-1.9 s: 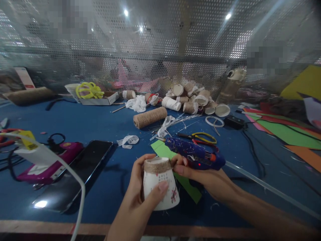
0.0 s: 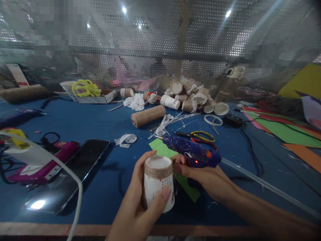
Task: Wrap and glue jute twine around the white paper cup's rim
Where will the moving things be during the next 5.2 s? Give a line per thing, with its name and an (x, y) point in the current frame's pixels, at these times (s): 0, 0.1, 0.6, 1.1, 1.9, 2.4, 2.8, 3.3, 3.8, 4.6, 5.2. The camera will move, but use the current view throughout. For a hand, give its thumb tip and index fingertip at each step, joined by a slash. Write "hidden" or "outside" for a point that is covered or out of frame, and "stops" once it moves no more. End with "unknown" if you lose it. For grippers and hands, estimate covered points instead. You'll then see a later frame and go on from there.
white paper cup with twine band: (159, 184) (160, 183) (158, 182) (157, 181) (147, 176) (148, 178) (149, 178) (145, 182) (147, 181) (150, 182) (145, 178)
blue hot glue gun: (192, 151) (192, 151) (193, 150) (192, 152) (205, 154) (198, 151) (200, 152) (198, 153) (197, 149) (210, 166) (205, 149)
left hand: (167, 177)/(152, 154) (167, 177)/(152, 153) (163, 173)/(147, 155) (169, 177)/(148, 156) (150, 164)/(136, 151) (146, 167)/(140, 151) (151, 167)/(140, 151) (141, 172)/(137, 154) (145, 172)/(137, 155) (146, 166)/(144, 152) (139, 161)/(148, 152)
right hand: (170, 170)/(180, 168) (171, 170)/(179, 167) (172, 165)/(174, 166) (171, 165)/(177, 167) (178, 170)/(188, 177) (180, 159)/(183, 173) (178, 167)/(185, 166) (179, 162)/(183, 160) (183, 153)/(191, 143) (182, 172)/(195, 176) (185, 152)/(190, 146)

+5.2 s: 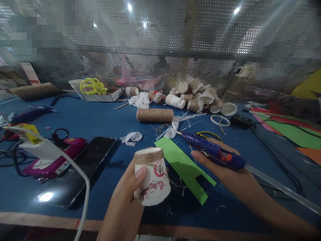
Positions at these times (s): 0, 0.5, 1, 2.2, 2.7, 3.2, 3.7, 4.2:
blue hot glue gun: (213, 150) (222, 179) (225, 182) (228, 186) (228, 187) (228, 187) (228, 190) (228, 190)
left hand: (146, 160)/(154, 151) (145, 158)/(154, 149) (146, 160)/(154, 155) (150, 164)/(147, 157) (151, 162)/(146, 157) (151, 162)/(147, 156) (155, 164)/(146, 155) (155, 164)/(145, 155)
right hand: (192, 153)/(196, 147) (196, 180)/(214, 185) (197, 183)/(216, 188) (199, 184)/(218, 189) (201, 185)/(219, 189) (201, 186)/(219, 190) (200, 188)/(218, 191) (199, 190)/(218, 190)

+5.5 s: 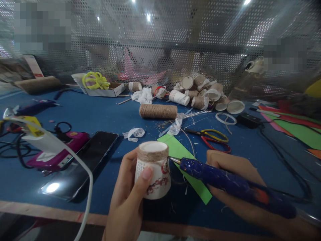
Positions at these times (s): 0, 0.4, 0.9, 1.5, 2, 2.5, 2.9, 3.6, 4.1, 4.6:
white paper cup with twine band: (153, 171) (155, 171) (162, 172) (164, 176) (166, 181) (166, 185) (166, 188) (167, 188) (169, 189) (169, 181)
blue hot glue gun: (232, 185) (234, 167) (222, 176) (227, 169) (237, 163) (224, 162) (217, 157) (213, 156) (212, 157) (211, 152)
left hand: (150, 159)/(146, 150) (151, 160)/(148, 149) (162, 164)/(146, 145) (167, 165)/(152, 149) (174, 169)/(157, 153) (169, 171)/(157, 153) (167, 170)/(157, 154) (170, 173)/(158, 154) (173, 176)/(161, 155) (178, 174)/(162, 149)
right hand: (202, 178)/(223, 186) (199, 165)/(208, 173) (183, 188)/(188, 168) (187, 172)/(193, 169) (194, 166)/(199, 168) (188, 169)/(193, 171) (186, 167)/(192, 175) (184, 167)/(190, 174) (182, 169)/(189, 178) (183, 167)/(194, 171)

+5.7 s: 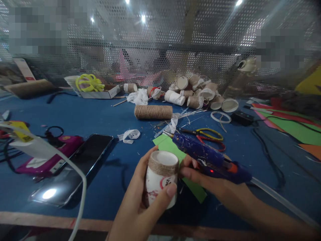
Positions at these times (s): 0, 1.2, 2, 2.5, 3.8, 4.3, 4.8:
white paper cup with twine band: (161, 179) (151, 171) (146, 167) (148, 170) (150, 172) (150, 171) (149, 168)
blue hot glue gun: (209, 157) (224, 169) (226, 166) (223, 171) (227, 175) hidden hidden
left hand: (173, 174)/(155, 149) (153, 162)/(142, 146) (146, 161)/(139, 143) (140, 161)/(148, 145) (144, 162)/(148, 147) (146, 162)/(147, 148) (149, 162)/(146, 150)
right hand: (178, 168)/(187, 173) (185, 176)/(190, 173) (197, 165)/(211, 177) (200, 175)/(215, 186) (202, 180)/(214, 190) unknown

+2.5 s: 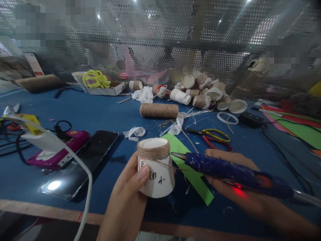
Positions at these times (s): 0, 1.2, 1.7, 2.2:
left hand: (149, 159)/(155, 143) (153, 160)/(155, 145) (155, 160)/(154, 146) (158, 160)/(154, 148)

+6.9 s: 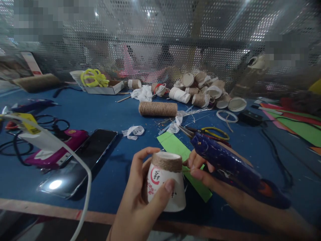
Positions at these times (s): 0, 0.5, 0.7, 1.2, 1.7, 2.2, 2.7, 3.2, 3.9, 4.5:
white paper cup with twine band: (166, 181) (167, 185) (168, 185) (168, 185) (169, 183) (168, 181) (162, 178) (167, 178) (172, 173) (167, 169)
blue hot glue gun: (235, 168) (231, 166) (228, 165) (223, 163) (221, 164) (218, 163) (220, 162) (216, 170) (217, 168) (206, 171)
left hand: (174, 171)/(156, 154) (177, 174)/(157, 154) (175, 175)/(155, 153) (172, 174)/(156, 152) (180, 174)/(161, 151) (178, 171)/(161, 150) (162, 162)/(148, 147) (162, 161)/(153, 148) (152, 160)/(153, 169) (171, 165)/(159, 144)
right hand: (190, 173)/(194, 169) (188, 171)/(193, 172) (188, 171)/(193, 172) (187, 170)/(192, 169) (186, 172)/(193, 170) (185, 170)/(189, 164) (186, 169)/(189, 166) (180, 207)/(181, 148) (184, 204)/(190, 161) (175, 186)/(180, 159)

